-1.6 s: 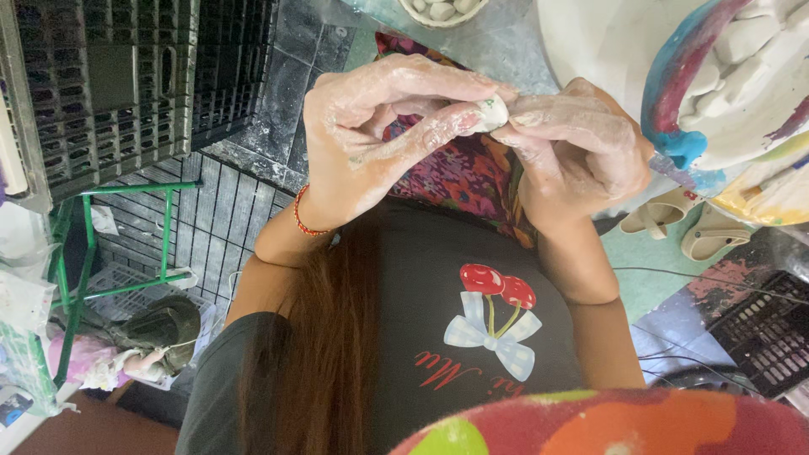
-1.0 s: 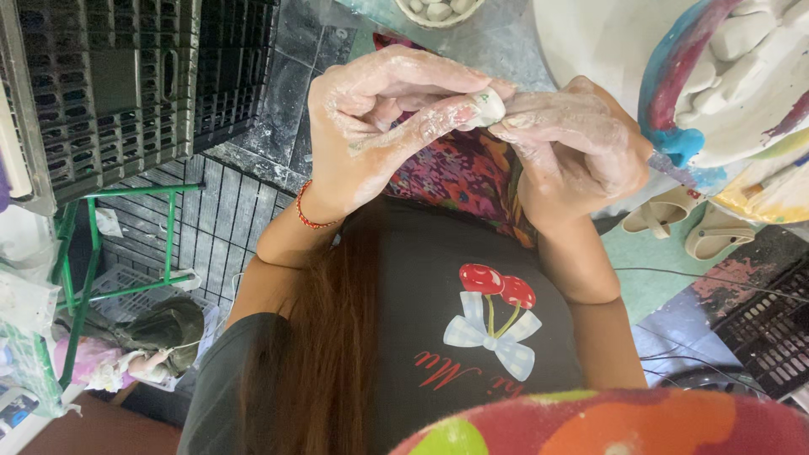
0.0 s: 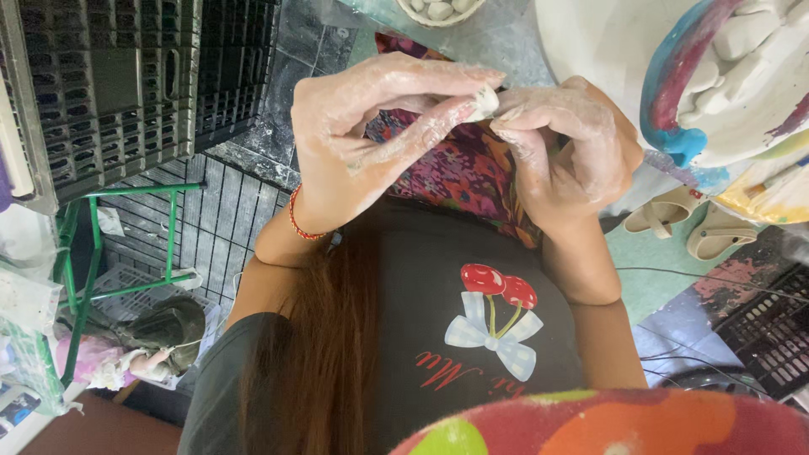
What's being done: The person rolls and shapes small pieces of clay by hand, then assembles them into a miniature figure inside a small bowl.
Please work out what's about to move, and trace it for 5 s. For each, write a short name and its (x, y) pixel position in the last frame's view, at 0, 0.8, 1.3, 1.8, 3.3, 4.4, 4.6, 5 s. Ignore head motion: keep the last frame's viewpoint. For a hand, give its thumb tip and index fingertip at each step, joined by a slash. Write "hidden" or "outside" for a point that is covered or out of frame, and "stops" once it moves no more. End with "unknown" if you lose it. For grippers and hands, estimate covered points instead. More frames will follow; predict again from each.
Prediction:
small white clay piece with green marks: (484, 104) (480, 109) (485, 107) (481, 103) (447, 168) (454, 163) (449, 174) (460, 162)
left hand: (455, 109)/(463, 82) (459, 110)/(466, 62) (463, 108)/(460, 58) (459, 103)/(466, 42) (433, 185)/(453, 165) (426, 167)/(456, 153) (424, 173)/(454, 157) (444, 193)/(470, 149)
right hand: (494, 110)/(523, 113) (498, 120)/(521, 123) (493, 119)/(524, 122) (488, 124)/(524, 96) (464, 175)/(482, 147) (473, 179)/(479, 143) (473, 186)/(475, 146) (473, 185)/(485, 143)

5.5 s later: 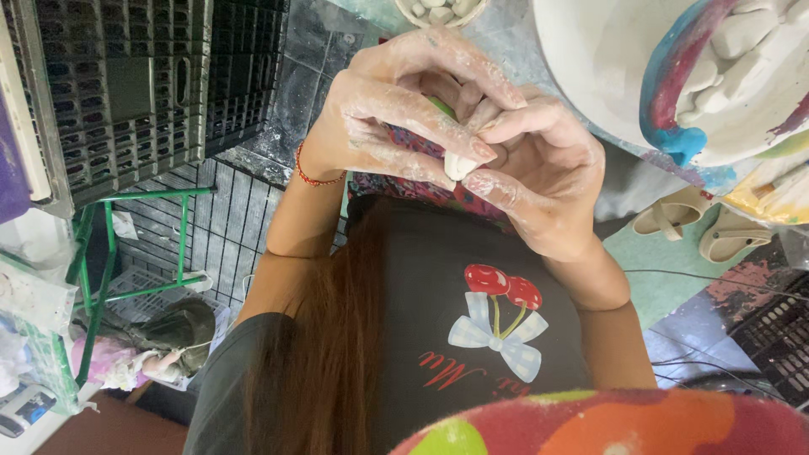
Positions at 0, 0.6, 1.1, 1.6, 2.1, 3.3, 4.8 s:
small white clay piece with green marks: (460, 163) (464, 160) (467, 162) (465, 163) (469, 168) hidden (489, 150)
left hand: (448, 193)/(475, 147) (449, 184)/(477, 143) (461, 187)/(480, 148) (457, 185)/(476, 150) (464, 185)/(481, 155) (474, 193)/(472, 170) (469, 165)/(477, 145)
right hand: (469, 181)/(491, 147) (471, 175)/(497, 141) (475, 177)/(497, 138) (476, 176)/(493, 146) (477, 185)/(498, 138) (504, 183)/(508, 148) (487, 146)/(513, 139)

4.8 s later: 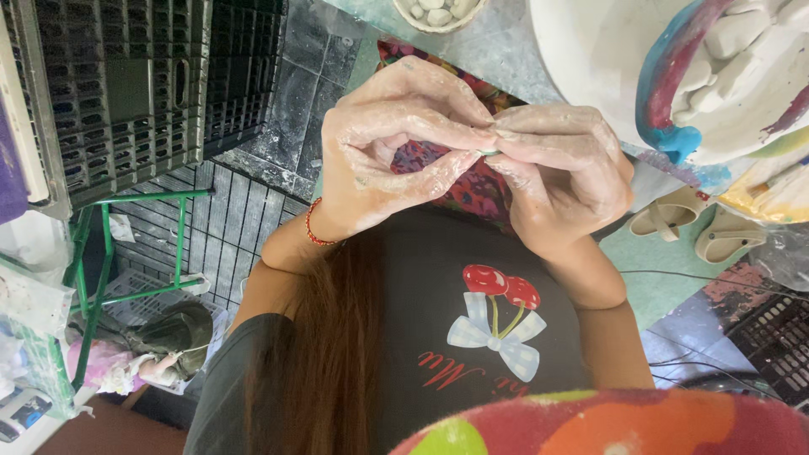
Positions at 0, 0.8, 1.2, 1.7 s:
small white clay piece with green marks: (488, 150) (487, 145) (496, 130) (492, 138)
left hand: (468, 165)/(476, 145) (459, 157)/(470, 142) (464, 142)/(479, 121) (471, 147)/(477, 130)
right hand: (487, 146)/(512, 139) (486, 140)/(510, 133) (491, 132)/(518, 114) (487, 138)/(513, 133)

